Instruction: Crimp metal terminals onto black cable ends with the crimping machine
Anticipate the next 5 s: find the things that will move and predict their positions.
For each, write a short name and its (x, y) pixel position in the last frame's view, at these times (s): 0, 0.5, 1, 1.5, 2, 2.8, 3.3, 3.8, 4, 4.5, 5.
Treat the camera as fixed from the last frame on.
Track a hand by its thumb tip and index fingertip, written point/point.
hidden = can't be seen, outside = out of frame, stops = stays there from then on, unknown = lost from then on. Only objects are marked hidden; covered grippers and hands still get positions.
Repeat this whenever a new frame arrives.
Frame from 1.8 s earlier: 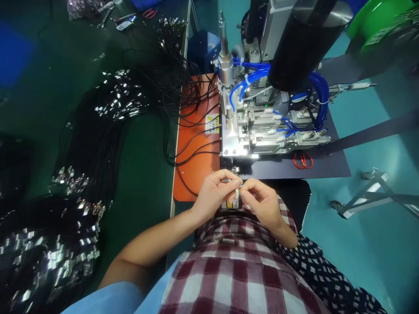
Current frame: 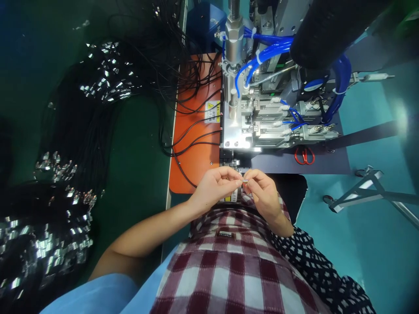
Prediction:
right hand: (246, 179)/(245, 181) (247, 177)/(247, 185) (248, 179)/(247, 185) (246, 181)/(246, 183) (246, 181)/(246, 183) (245, 181)/(245, 183) (242, 179)/(243, 186) (244, 181)/(244, 186) (245, 181)/(244, 185) (238, 183)/(238, 187) (240, 178)/(240, 181)

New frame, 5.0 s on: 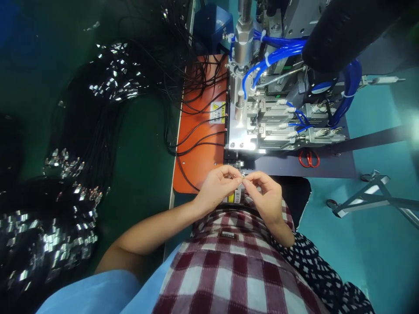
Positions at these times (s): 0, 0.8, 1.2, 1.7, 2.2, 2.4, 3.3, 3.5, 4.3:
left hand: (247, 179)/(240, 180) (246, 176)/(240, 179) (247, 177)/(240, 181) (246, 178)/(240, 179) (233, 171)/(237, 170) (229, 166)/(237, 165) stops
right hand: (244, 180)/(245, 183) (245, 179)/(245, 180) (245, 179)/(245, 180) (247, 177)/(247, 183) (249, 166)/(250, 172) (246, 162)/(248, 168) (245, 162)/(247, 169) (245, 162)/(246, 168) (246, 162)/(245, 165)

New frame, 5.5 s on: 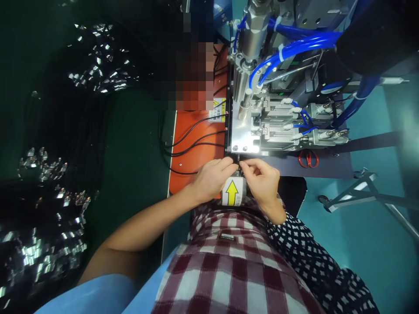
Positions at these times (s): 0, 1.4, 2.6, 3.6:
right hand: (242, 162)/(242, 165) (247, 167)/(247, 172) (246, 164)/(246, 169) (244, 162)/(246, 168)

